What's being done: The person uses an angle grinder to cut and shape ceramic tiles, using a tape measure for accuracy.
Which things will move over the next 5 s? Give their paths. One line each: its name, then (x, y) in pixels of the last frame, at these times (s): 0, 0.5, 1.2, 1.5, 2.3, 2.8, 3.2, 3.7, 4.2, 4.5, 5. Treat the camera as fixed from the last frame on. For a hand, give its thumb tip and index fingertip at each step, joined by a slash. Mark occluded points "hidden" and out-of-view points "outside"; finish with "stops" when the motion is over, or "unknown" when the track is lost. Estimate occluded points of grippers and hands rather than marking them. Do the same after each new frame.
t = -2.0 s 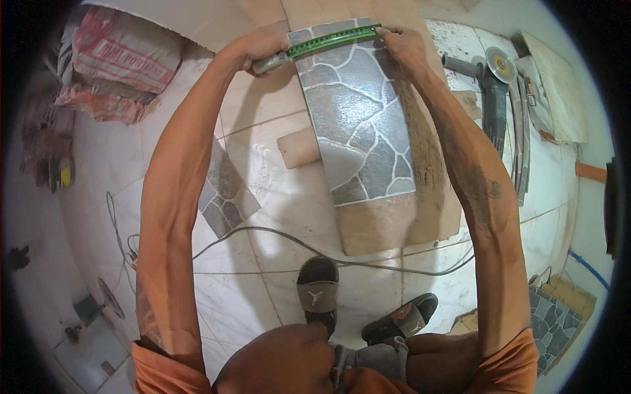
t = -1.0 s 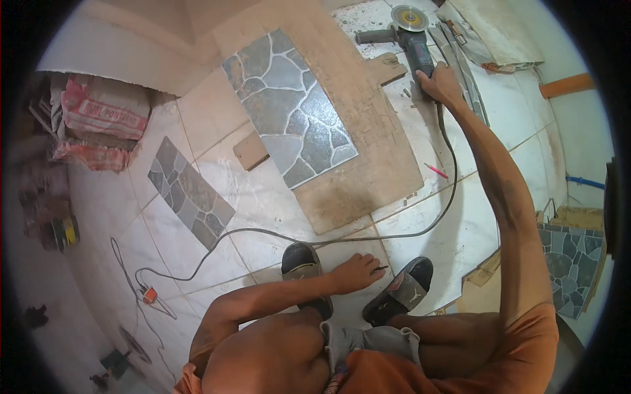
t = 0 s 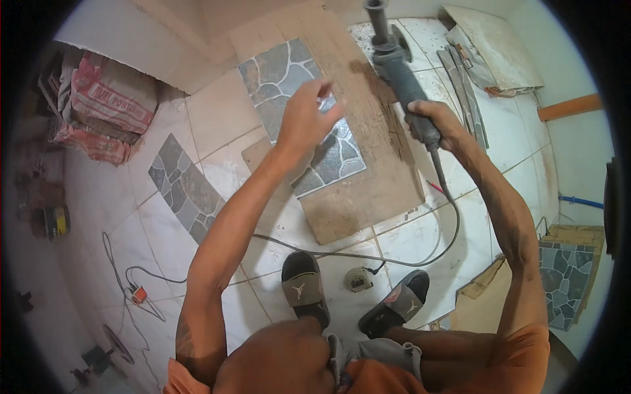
angle grinder: (402, 81) (315, 92) (295, 67) (292, 48) (290, 41) stops
left hand: (341, 102)/(331, 82) (290, 91)/(277, 67) (304, 53)/(306, 60) (307, 52)/(299, 57) (308, 43)/(295, 54) stops
right hand: (411, 103)/(408, 111) (327, 118)/(325, 127) (300, 96)/(298, 97) (287, 90)/(302, 85) (300, 76)/(308, 75) (299, 76)/(308, 76) (289, 74)/(308, 76) (289, 76)/(308, 77) (294, 77)/(307, 75) stops

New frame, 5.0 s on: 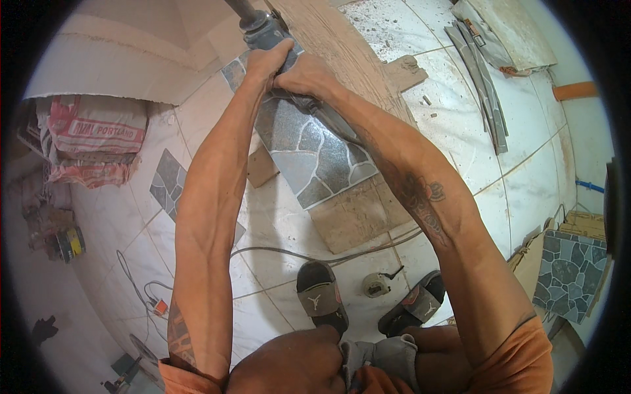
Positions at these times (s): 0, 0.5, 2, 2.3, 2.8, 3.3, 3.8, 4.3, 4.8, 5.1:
angle grinder: (270, 40) (273, 41) (276, 48) (277, 49) (278, 51) (282, 53) (285, 56) (283, 59) (284, 63) (289, 64)
left hand: (292, 39)/(282, 51) (296, 43)/(286, 54) (296, 47)/(288, 60) (299, 49)/(290, 62) (299, 51)/(290, 62) (305, 52)/(294, 64) (308, 55)/(297, 67) (305, 57)/(295, 68) (308, 61)/(296, 74) (311, 63)/(299, 75)
right hand: (283, 79)/(299, 73) (278, 81)/(303, 76) (292, 88)/(303, 83) (295, 90)/(306, 86) (293, 93)/(306, 88) (296, 98)/(310, 92) (300, 99)/(314, 94) (299, 101)/(313, 96) (298, 107)/(314, 99) (297, 106)/(317, 101)

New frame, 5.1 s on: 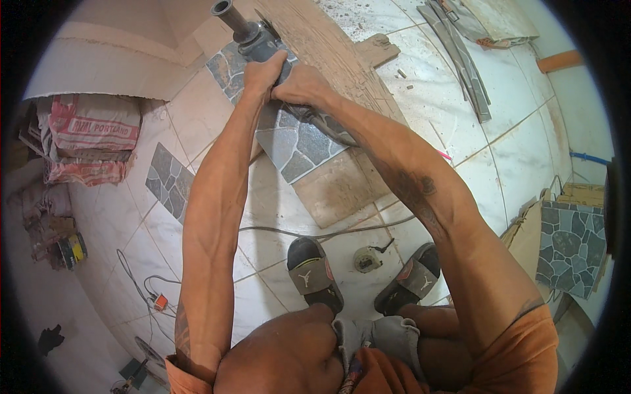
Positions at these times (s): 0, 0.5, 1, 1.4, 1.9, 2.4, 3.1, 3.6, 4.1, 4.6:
angle grinder: (266, 52) (268, 55) (270, 58) (272, 60) (273, 61) (275, 64) (278, 71) (281, 73) stops
left hand: (287, 49)/(278, 61) (286, 52)/(279, 63) (290, 56)/(282, 67) (291, 58)/(284, 69) (290, 61)/(283, 71) (295, 64)/(288, 75) (297, 69)/(290, 81) (301, 72)/(294, 82) (299, 70)/(291, 82) (304, 73)/(293, 85)
right hand: (275, 88)/(296, 84) (282, 93)/(297, 89) (285, 97)/(301, 92) (287, 99)/(302, 94) (287, 101)/(303, 95) (291, 105)/(307, 100) (291, 111)/(309, 105) (299, 114)/(313, 109) (285, 115)/(312, 106) (291, 120)/(317, 109)

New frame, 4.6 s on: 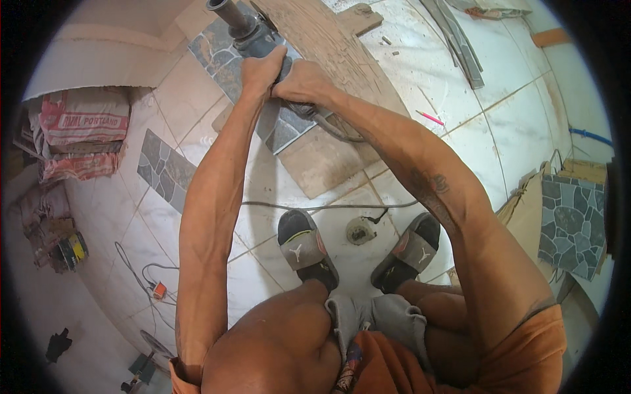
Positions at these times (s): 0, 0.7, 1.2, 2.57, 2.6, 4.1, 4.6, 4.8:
angle grinder: (262, 48) (264, 53) (267, 57) (277, 65) (277, 65) (286, 74) (285, 77) (289, 79)
left hand: (283, 46)/(275, 59) (286, 50)/(280, 64) (288, 53)/(281, 67) (298, 62)/(291, 74) (299, 62)/(292, 74) (309, 73)/(298, 84) (307, 76)/(294, 88) (311, 78)/(298, 90)
right hand: (272, 91)/(299, 80) (277, 95)/(301, 85) (287, 96)/(303, 89) (287, 107)/(313, 98) (288, 107)/(314, 98) (302, 118)/(318, 106) (302, 122)/(319, 111) (307, 123)/(322, 112)

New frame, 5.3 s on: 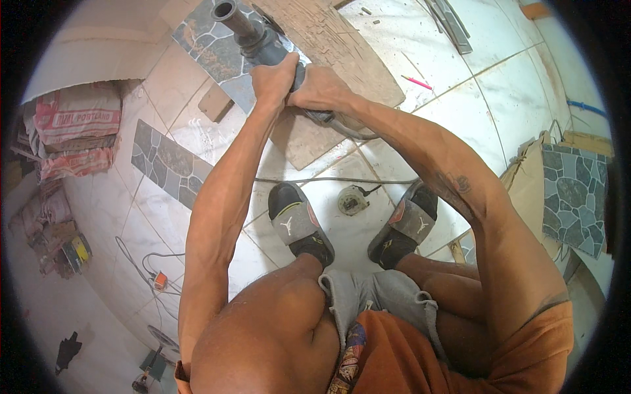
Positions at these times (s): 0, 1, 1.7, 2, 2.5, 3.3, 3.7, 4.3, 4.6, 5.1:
angle grinder: (273, 56) (279, 61) (285, 65) (284, 69) (286, 72) (296, 83) (303, 92) (320, 34) (366, 27) (417, 26)
left hand: (295, 52)/(286, 66) (301, 60)/(284, 71) (300, 63)/(293, 74) (302, 66)/(295, 78) (308, 70)/(301, 79) (320, 79)/(312, 89) (326, 89)/(317, 96) (345, 32)/(328, 37) (391, 34)/(360, 31) (307, 83)/(305, 85)
right hand: (290, 98)/(309, 86) (295, 103)/(311, 91) (297, 109)/(313, 96) (298, 111)/(312, 96) (305, 116)/(323, 98) (313, 126)/(332, 103) (316, 138)/(331, 112) (329, 91)/(339, 81) (378, 78)/(396, 66) (426, 60)/(445, 51)

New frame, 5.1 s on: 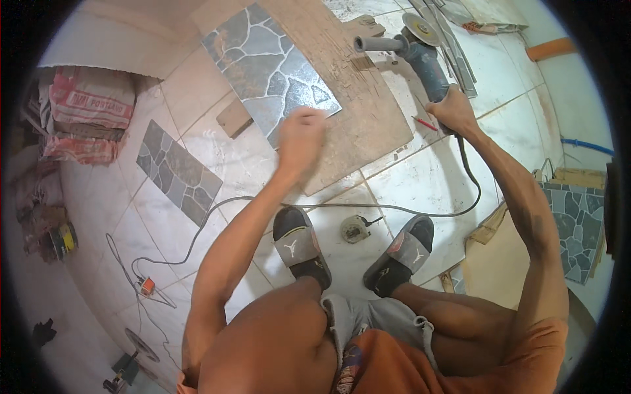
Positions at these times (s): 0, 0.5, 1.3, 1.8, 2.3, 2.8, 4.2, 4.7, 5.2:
angle grinder: (428, 69) (432, 73) (432, 76) (434, 78) stops
large gray stone-pattern tile: (268, 75) (263, 76) (235, 68) (225, 68) (222, 65) (208, 50) (246, 83) (264, 98) (261, 100)
left hand: (324, 114)/(322, 116) (265, 123)/(262, 134) (193, 101)/(205, 106) (186, 95)/(193, 102) (181, 94)/(189, 100) (165, 78)/(170, 79) (234, 121)/(245, 123) (247, 124)/(254, 133) (286, 174)/(283, 171)
right hand: (432, 102)/(449, 94) (438, 102)/(452, 93) (429, 103)/(449, 96) (434, 106)/(456, 101) (453, 138)/(467, 132) (395, 188)/(415, 181) (359, 190)/(383, 180) (383, 185)/(394, 178) (359, 251)/(362, 228)

